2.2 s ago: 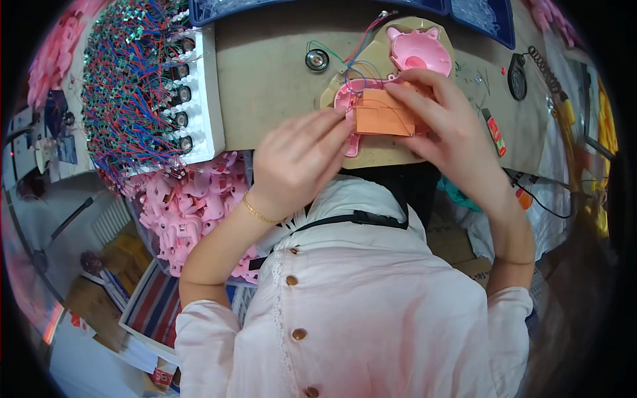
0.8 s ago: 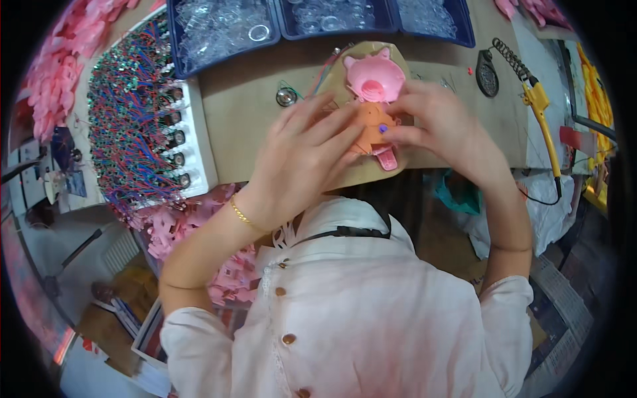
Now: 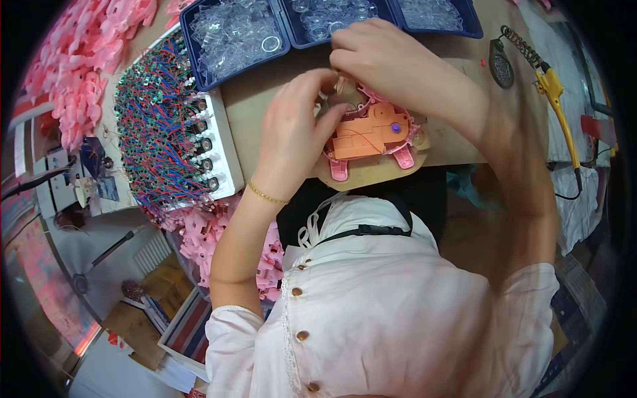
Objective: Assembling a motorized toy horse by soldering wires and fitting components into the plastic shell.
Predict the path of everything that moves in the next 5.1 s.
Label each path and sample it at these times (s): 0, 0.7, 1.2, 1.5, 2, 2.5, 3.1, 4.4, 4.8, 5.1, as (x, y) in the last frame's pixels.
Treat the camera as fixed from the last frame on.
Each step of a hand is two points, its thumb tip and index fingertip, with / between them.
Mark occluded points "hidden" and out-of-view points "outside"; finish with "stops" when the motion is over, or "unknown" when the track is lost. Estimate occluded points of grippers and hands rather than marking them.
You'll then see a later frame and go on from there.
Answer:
small round speaker with wiring: (317, 94) (330, 86) (350, 76) (363, 70) hidden hidden (377, 93) stops
left hand: (346, 107)/(329, 89) (335, 119)/(334, 107) (334, 121)/(332, 103) (313, 120)/(317, 105) (338, 118)/(340, 108) (352, 128)/(350, 117) (352, 117)/(350, 114) (358, 150)/(364, 133) (395, 157)/(399, 143) (376, 162)/(383, 154)
right hand: (351, 72)/(353, 65) (404, 185)/(387, 161) (347, 67)/(330, 56) (376, 73)/(362, 56) (394, 93)/(375, 77) (392, 88)/(384, 72) (390, 96)/(378, 81) (422, 163)/(421, 153) (434, 156)/(424, 144) (429, 150)/(430, 152)

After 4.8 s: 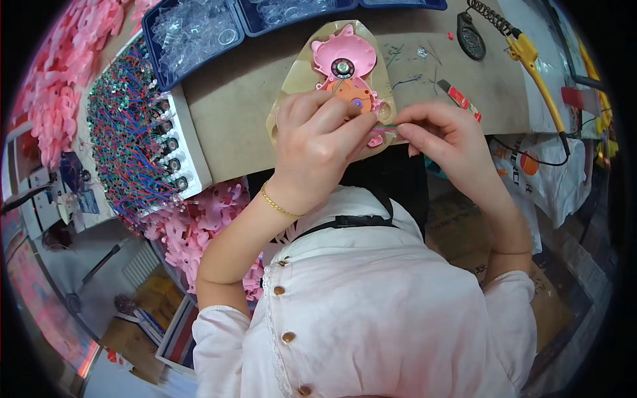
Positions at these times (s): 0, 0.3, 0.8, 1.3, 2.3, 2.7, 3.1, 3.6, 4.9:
left hand: (363, 136)/(365, 120) (342, 143)/(348, 133) (325, 138)/(331, 119) (348, 142)/(353, 117) (333, 151)/(345, 127) (337, 154)/(351, 133) (347, 154)/(349, 137) (346, 162)/(355, 132) (83, 31)/(88, 21)
right hand: (404, 130)/(393, 119) (398, 125)/(400, 127) (403, 116)/(411, 116) (389, 156)/(394, 152) (402, 143)/(401, 140) (386, 106)/(382, 91) (386, 113)/(384, 101) (384, 113)/(384, 98) (426, 103)/(421, 78)

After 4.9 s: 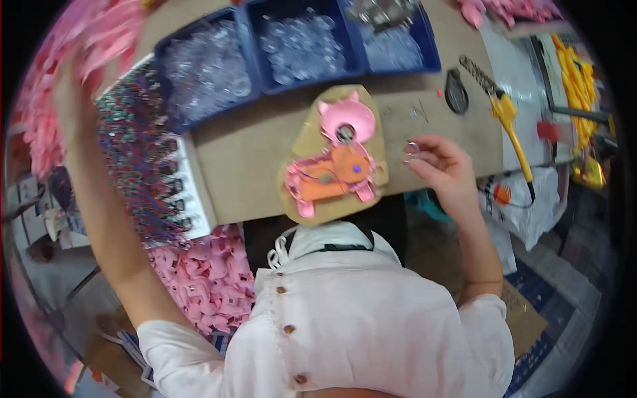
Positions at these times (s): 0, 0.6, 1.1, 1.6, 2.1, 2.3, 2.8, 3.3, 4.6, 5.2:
pink horse shell, front half: hidden (256, 202) (239, 229) (243, 226) (245, 167) (274, 160) (302, 163) (302, 168) (355, 158) (324, 179)
clear round plastic cap: (411, 151) (371, 177) stops
left hand: (84, 54)/(89, 41) (218, 199)/(226, 166) (211, 228)/(227, 184) (232, 281)/(243, 178) (237, 187)/(243, 168) (280, 184)/(274, 165) (311, 194)/(295, 172) (312, 198)/(298, 181) (325, 196)/(327, 176) (321, 221)/(328, 193)
right hand: (408, 164)/(405, 140) (382, 184)/(383, 165) (316, 237)/(296, 213) (373, 204)/(377, 188) (341, 194)/(339, 181) (341, 194)/(335, 188) (327, 192)/(325, 187) (324, 193)/(329, 185) (350, 180)/(328, 150) (318, 193)/(339, 172)

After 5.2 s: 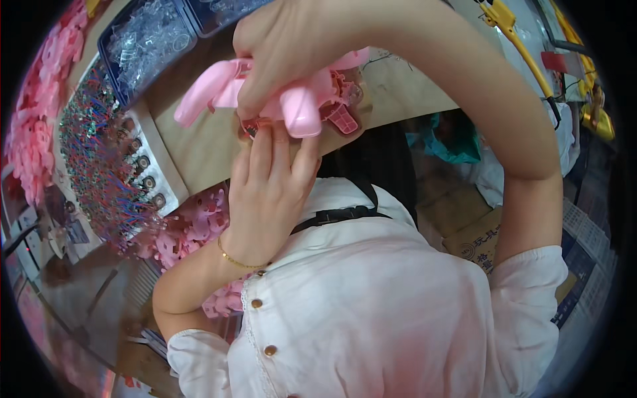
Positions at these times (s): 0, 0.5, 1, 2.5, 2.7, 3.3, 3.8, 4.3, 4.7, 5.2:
pink horse shell, front half: (279, 92) (287, 77) (287, 70) (301, 97) (301, 97) (284, 59) (319, 78) (318, 74) (317, 72) (323, 73)
left hand: (301, 161)/(302, 122) (300, 151)/(305, 106) (310, 154)/(325, 111) (279, 161)/(263, 132) (281, 161)/(265, 132) (314, 124)/(275, 63) (308, 135)/(321, 71) (328, 125)/(316, 81) (327, 126)/(324, 72) (330, 123)/(322, 69)
right hand: (265, 105)/(303, 85) (275, 91)/(321, 73) (284, 102)/(305, 77) (354, 116)/(277, 82) (353, 116)/(279, 82) (334, 108)/(286, 85) (349, 137)/(347, 152) (283, 22)/(289, 19) (290, 12)/(293, 12) outside

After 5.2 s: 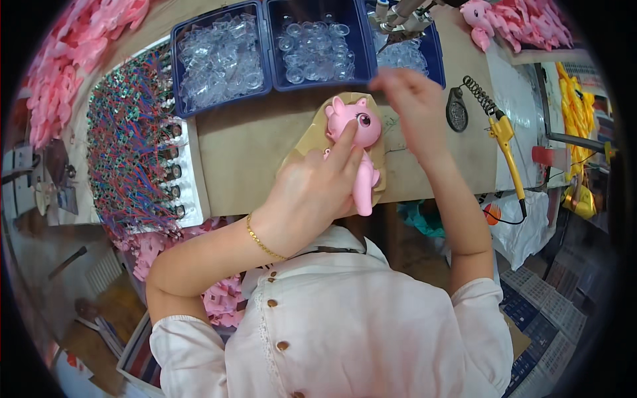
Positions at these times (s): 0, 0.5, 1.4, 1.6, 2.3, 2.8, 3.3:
power screwdriver with blue hose: (408, 18) (408, 18) (458, 32) (410, 25) (444, 51) (505, 127) hidden
left hand: (347, 192)/(355, 149) (351, 182)/(351, 150) (359, 178)/(347, 131) (361, 170)/(349, 119) (365, 177)/(357, 129) (340, 165)/(354, 126) (342, 155)/(354, 122)
right hand: (381, 76)/(370, 85) (343, 100)/(343, 98) (555, 53)/(549, 48) (524, 35)/(513, 28) unknown

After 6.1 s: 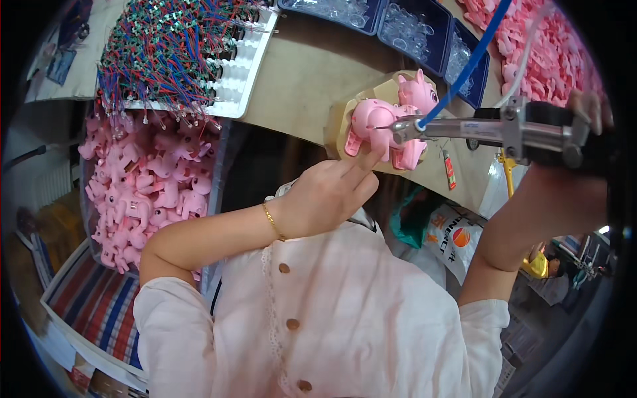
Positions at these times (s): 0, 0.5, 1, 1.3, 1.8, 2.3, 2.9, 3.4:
pink horse shell, back half: (356, 139) (356, 139) hidden hidden hidden hidden (337, 126) hidden
pink horse shell, front half: (396, 121) (395, 124) (404, 121) (409, 118) (408, 112) (404, 121) (385, 129) (364, 112)
power screwdriver with blue hose: (523, 131) (524, 87) (520, 56) (520, 56) (520, 56) (520, 56) (520, 56) hidden
small clear plastic insert: hidden hidden hidden hidden hidden hidden (471, 82) (385, 142)
left hand: (355, 190)/(360, 183) (354, 192)/(353, 188) (391, 170)/(395, 145) (379, 174)/(396, 126) (370, 143)/(391, 117) (376, 150)/(405, 115) (368, 139)/(374, 133) (373, 164)/(366, 124)

